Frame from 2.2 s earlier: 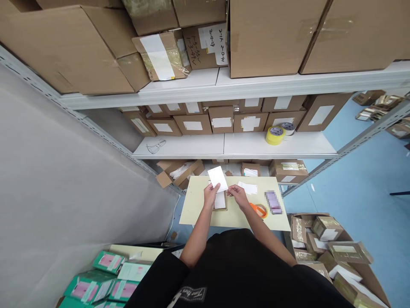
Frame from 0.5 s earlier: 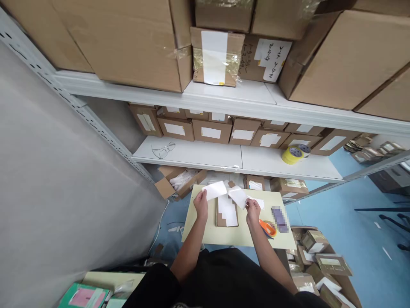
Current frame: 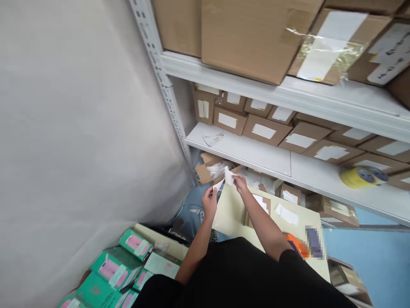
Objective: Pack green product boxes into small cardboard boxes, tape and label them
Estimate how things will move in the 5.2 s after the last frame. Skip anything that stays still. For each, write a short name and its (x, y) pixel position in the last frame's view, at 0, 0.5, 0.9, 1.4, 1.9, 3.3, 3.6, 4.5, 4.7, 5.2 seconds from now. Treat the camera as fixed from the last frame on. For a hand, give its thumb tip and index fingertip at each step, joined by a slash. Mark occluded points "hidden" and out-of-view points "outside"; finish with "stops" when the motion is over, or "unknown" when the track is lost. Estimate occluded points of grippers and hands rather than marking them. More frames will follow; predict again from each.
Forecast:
small taped cardboard box: (259, 210) (259, 210) (259, 210) (259, 210) (255, 209) (238, 204) (241, 201) (310, 277) (338, 275) (329, 267)
white shipping label: (229, 176) (232, 198) (264, 203) (260, 214) (258, 213) hidden hidden hidden hidden hidden
white label backing paper: (218, 185) (227, 185) hidden hidden hidden hidden hidden hidden hidden hidden
left hand: (215, 188)/(216, 187) (230, 197)/(230, 196) (259, 213)/(256, 204) (253, 217)/(249, 217) (251, 220)/(250, 220) (243, 208)/(239, 205) (247, 211)/(244, 205) (364, 302)/(362, 294) (398, 306)/(395, 293) outside/(403, 270)
right hand: (232, 173)/(234, 176) (237, 192)/(233, 197) (265, 209)/(265, 213) (259, 220)/(261, 218) (259, 223)/(261, 218) (261, 220)/(259, 220) (254, 216)/(253, 212) outside outside outside

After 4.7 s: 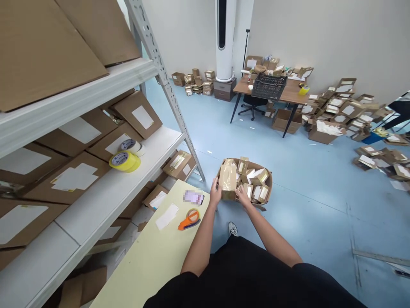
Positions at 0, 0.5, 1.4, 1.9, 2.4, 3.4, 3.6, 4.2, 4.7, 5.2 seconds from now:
orange and blue tape dispenser: (190, 220) (190, 220) (190, 220) (189, 226) (197, 219) (160, 239) (138, 260) (103, 302) (99, 292) (120, 248)
left hand: (221, 185)/(218, 179) (209, 176)/(204, 171) (124, 268)/(121, 259) (157, 253)/(154, 247) (184, 262)/(184, 258) (122, 283)/(127, 270) outside/(97, 296) outside outside outside
right hand: (236, 189)/(237, 185) (226, 174)/(227, 168) (148, 248)/(149, 233) (183, 227)/(182, 219) (203, 231)/(196, 222) (159, 257)/(161, 245) (137, 286)/(140, 269) outside/(113, 297) (109, 302)/(113, 281) (122, 262)/(124, 248)

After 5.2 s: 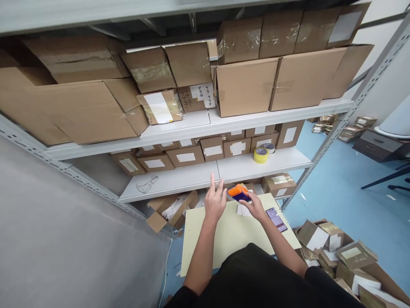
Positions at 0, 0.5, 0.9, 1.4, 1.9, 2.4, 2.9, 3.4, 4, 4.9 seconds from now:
orange and blue tape dispenser: (240, 192) (245, 171) stops
left hand: (226, 189)/(221, 179) (223, 191)/(214, 179) (221, 203)/(212, 194) (213, 225)/(206, 219) outside/(160, 306) unknown
right hand: (240, 200)/(241, 195) (248, 177)/(245, 171) (243, 173)/(241, 167) (226, 197)/(224, 189) (186, 277)/(179, 265) outside outside outside outside outside

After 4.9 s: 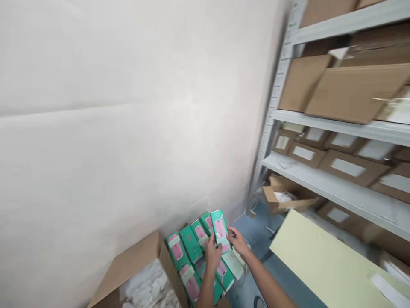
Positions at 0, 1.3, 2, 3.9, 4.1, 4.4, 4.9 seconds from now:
green product box: (220, 229) (348, 260) (347, 258) (341, 251) (341, 254) (348, 252) (372, 244)
white bottle: hidden hidden hidden (343, 251) (360, 248) (396, 238) (388, 229)
left hand: (221, 243)/(217, 231) (345, 265)/(339, 252) (350, 258)/(350, 248) unknown
right hand: (226, 235)/(226, 229) (351, 267)/(355, 265) (342, 266)/(351, 257) (342, 256)/(348, 255) (363, 247)/(376, 251) outside (407, 224)/outside

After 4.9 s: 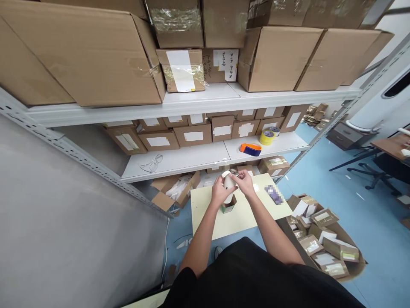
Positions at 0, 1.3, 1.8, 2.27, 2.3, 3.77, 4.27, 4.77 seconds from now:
white bottle: (229, 182) (230, 184) (234, 182) (231, 188) (231, 189) (230, 195) (229, 200) (229, 200)
left hand: (236, 188)/(227, 176) (235, 176)/(220, 160) (228, 170)/(221, 162) (233, 179)/(223, 173) (232, 180)/(223, 174) (231, 199)/(229, 191) (227, 203)/(227, 191) (224, 201)/(220, 193)
right hand: (231, 175)/(237, 174) (229, 195)/(238, 174) (232, 195)/(242, 176) (228, 199)/(236, 182) (228, 199)/(235, 183) (234, 198)/(236, 202) stops

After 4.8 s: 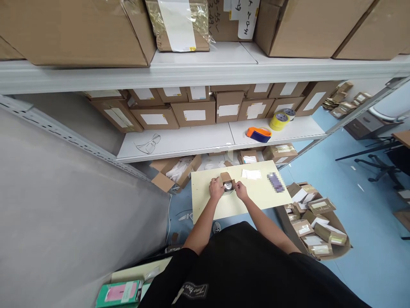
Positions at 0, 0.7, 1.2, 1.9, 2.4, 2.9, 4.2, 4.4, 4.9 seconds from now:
orange and blue tape dispenser: (259, 134) (259, 134) (259, 134) (259, 134) (259, 134) (259, 134) (259, 134) (258, 133) (252, 143)
green product box: (227, 187) (228, 187) (228, 188) (228, 188) (228, 187) (222, 184) (195, 178) stops
left hand: (224, 187)/(220, 178) (225, 188)/(224, 183) (226, 189)/(227, 183) (227, 190)/(227, 184) (226, 189)/(226, 183) (218, 183)/(219, 179) (233, 172)/(233, 166) (243, 177)/(243, 172) (238, 182)/(236, 178)
right hand: (234, 183)/(236, 187) (232, 190)/(231, 187) (232, 192)/(231, 186) (231, 188)/(232, 185) (231, 188)/(232, 186) (223, 185)/(223, 182) (252, 168)/(250, 161) (261, 143)/(260, 135) (257, 150)/(253, 146)

